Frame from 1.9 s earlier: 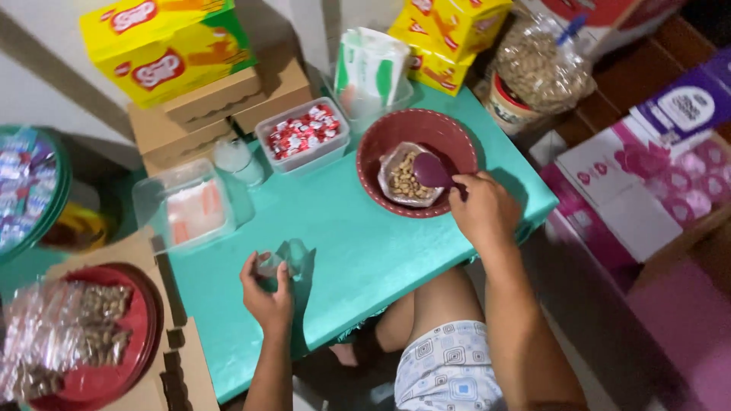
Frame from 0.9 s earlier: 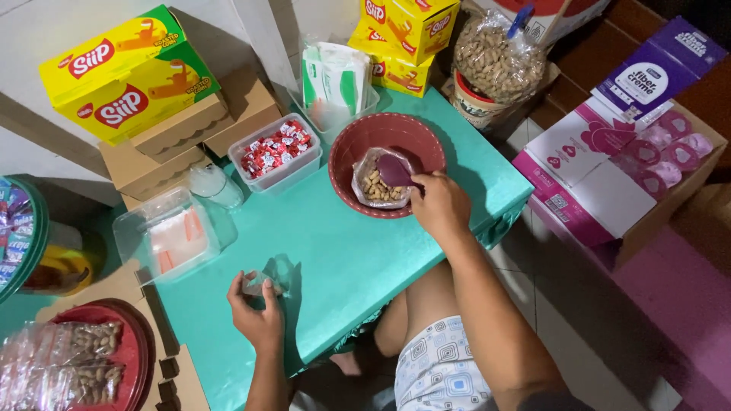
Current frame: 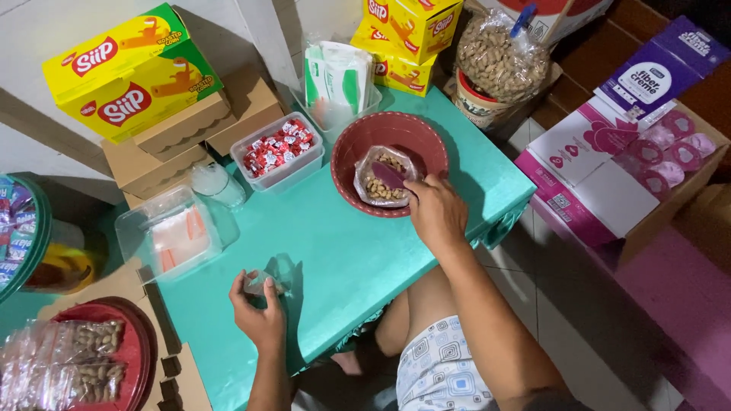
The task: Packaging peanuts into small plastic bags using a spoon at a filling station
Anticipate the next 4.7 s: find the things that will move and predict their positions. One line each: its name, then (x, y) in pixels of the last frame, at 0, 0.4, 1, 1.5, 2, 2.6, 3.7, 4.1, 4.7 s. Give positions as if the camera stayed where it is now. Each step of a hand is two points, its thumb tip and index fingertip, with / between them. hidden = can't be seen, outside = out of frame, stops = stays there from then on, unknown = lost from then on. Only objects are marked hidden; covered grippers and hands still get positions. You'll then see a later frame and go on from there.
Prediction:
purple plastic spoon: (393, 178) (398, 185) (399, 185) (342, 198) (262, 264) (273, 253) (389, 192) (391, 192) (393, 187)
left hand: (266, 281)/(243, 273) (266, 281)/(244, 273) (265, 281)/(242, 274) (273, 280)/(239, 278) (282, 277)/(247, 273) (281, 278)/(247, 274) (266, 282)/(238, 276) stops
right hand: (413, 197)/(407, 181) (415, 202)/(410, 189) (414, 197)/(414, 193) (370, 213)/(367, 202) (287, 274)/(280, 260) (300, 264)/(295, 251) (409, 201)/(403, 194) stops

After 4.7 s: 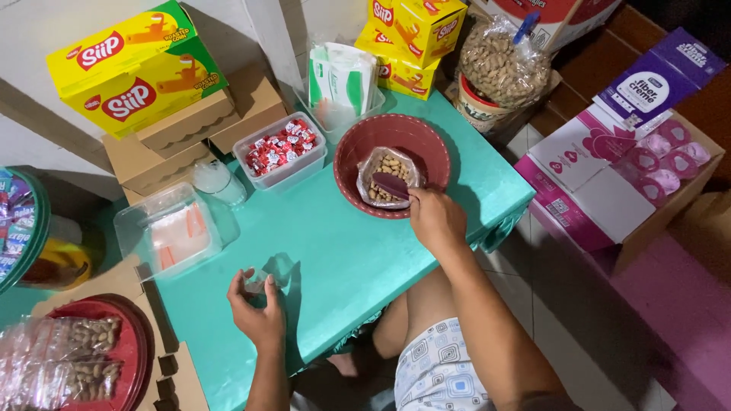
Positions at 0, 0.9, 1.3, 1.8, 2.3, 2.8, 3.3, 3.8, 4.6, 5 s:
purple plastic spoon: (395, 187) (398, 185) (396, 185) (400, 180) (402, 178) (405, 184) (407, 179) (395, 179) (259, 269) (266, 265)
left hand: (268, 279)/(241, 272) (267, 280)/(242, 272) (267, 280)/(242, 273) (267, 280)/(243, 272) (268, 279)/(244, 273) (268, 280)/(244, 272) (268, 280)/(243, 272) (274, 278)/(242, 272) (282, 276)/(244, 271) (283, 277)/(245, 272)
right hand: (415, 200)/(409, 193) (414, 201)/(411, 189) (414, 198)/(409, 191) (417, 196)/(414, 188) (419, 194)/(415, 184) (423, 201)/(420, 190) (427, 199)/(424, 186) (416, 201)/(412, 187) (297, 273)/(280, 275) (301, 274)/(289, 269)

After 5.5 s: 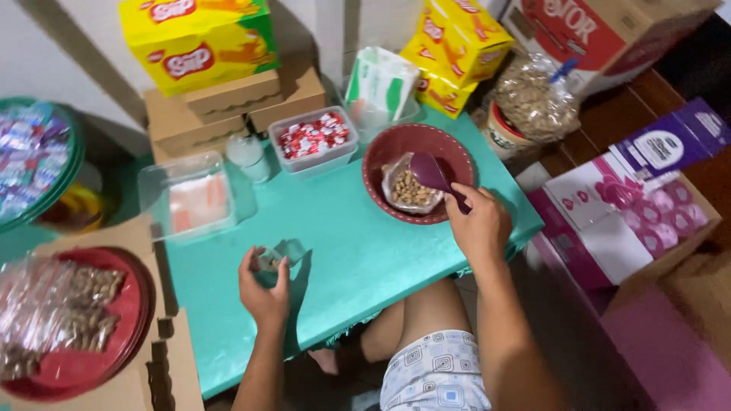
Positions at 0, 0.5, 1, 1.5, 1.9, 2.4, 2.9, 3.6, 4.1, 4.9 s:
purple plastic spoon: (433, 176) (432, 175) (432, 182) (429, 183) (427, 181) (426, 187) (402, 185) (280, 246) (321, 215) (422, 189)
right hand: (449, 198)/(452, 187) (439, 200)/(443, 182) (441, 201)/(443, 190) (437, 202)/(441, 191) (435, 202)/(437, 190) (436, 203)/(437, 198) (427, 207)/(426, 197) (312, 260)/(302, 249) (348, 233)/(348, 220) (432, 210)/(435, 203)

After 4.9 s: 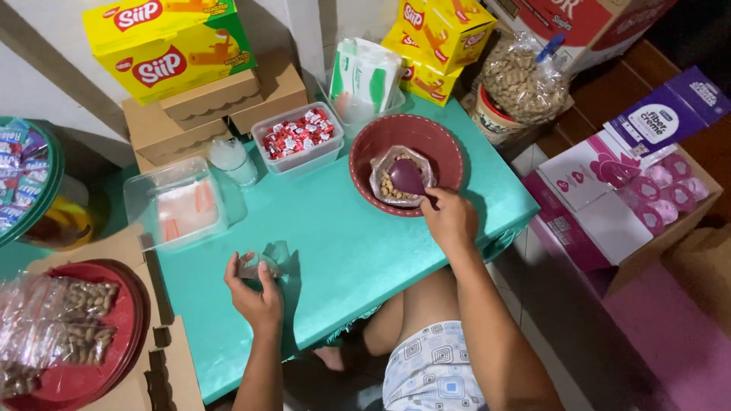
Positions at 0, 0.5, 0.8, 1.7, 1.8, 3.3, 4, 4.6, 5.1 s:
purple plastic spoon: (410, 180) (406, 186) (411, 183) (269, 248) (263, 253) (417, 175) (416, 177) (419, 178) (353, 191)
left hand: (261, 263)/(234, 254) (261, 263)/(235, 254) (267, 262)/(233, 254) (283, 260)/(249, 253) (283, 260)/(248, 253) (274, 262)/(246, 252) (275, 262)/(248, 251) (274, 261)/(246, 251) (280, 262)/(250, 254)
right hand: (421, 201)/(424, 194) (418, 201)/(420, 195) (426, 200)/(427, 194) (302, 259)/(292, 247) (294, 266)/(283, 254) (428, 198)/(431, 183) (427, 195)/(429, 189) (433, 193)/(428, 194) (388, 212)/(381, 201)

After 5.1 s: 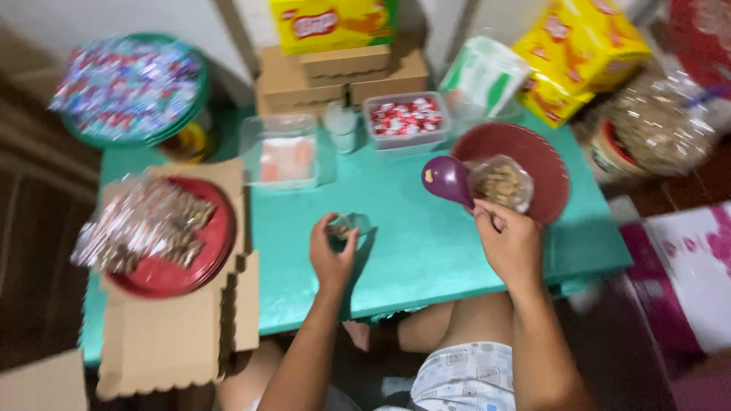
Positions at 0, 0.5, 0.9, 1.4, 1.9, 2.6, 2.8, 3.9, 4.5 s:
purple plastic spoon: (452, 184) (363, 216) (389, 202) (516, 189) (505, 194) (504, 192) (478, 186) (376, 213) (509, 197)
right hand: (482, 215)/(477, 202) (389, 236)/(381, 221) (416, 223)/(415, 212) (524, 212)/(528, 200) (515, 214)/(514, 207) (522, 212)/(517, 204) (504, 214)/(494, 200) (400, 234)/(399, 220) (523, 219)/(527, 208)

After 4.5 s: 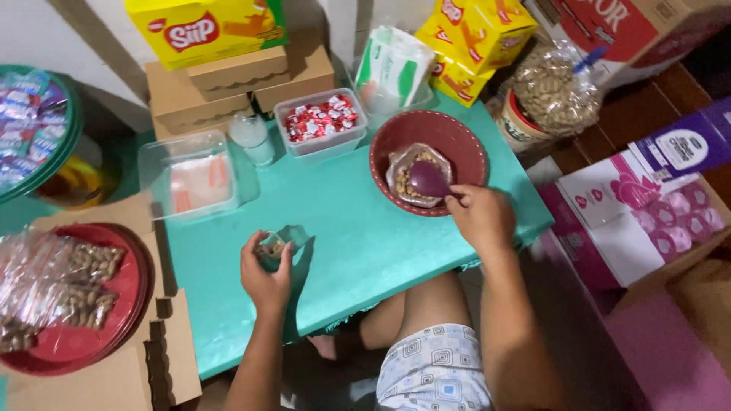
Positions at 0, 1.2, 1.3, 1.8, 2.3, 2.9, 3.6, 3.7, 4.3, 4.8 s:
purple plastic spoon: (433, 182) (425, 179) (424, 183) (421, 183) (426, 187) (423, 188) (419, 187) (416, 187) (426, 187) (433, 179)
right hand: (449, 201)/(451, 190) (439, 196)/(438, 189) (438, 196)/(438, 191) (436, 197)/(434, 188) (442, 197)/(439, 194) (439, 198)/(437, 193) (437, 200)/(432, 187) (435, 199)/(429, 185) (445, 194)/(439, 190) (450, 190)/(445, 185)

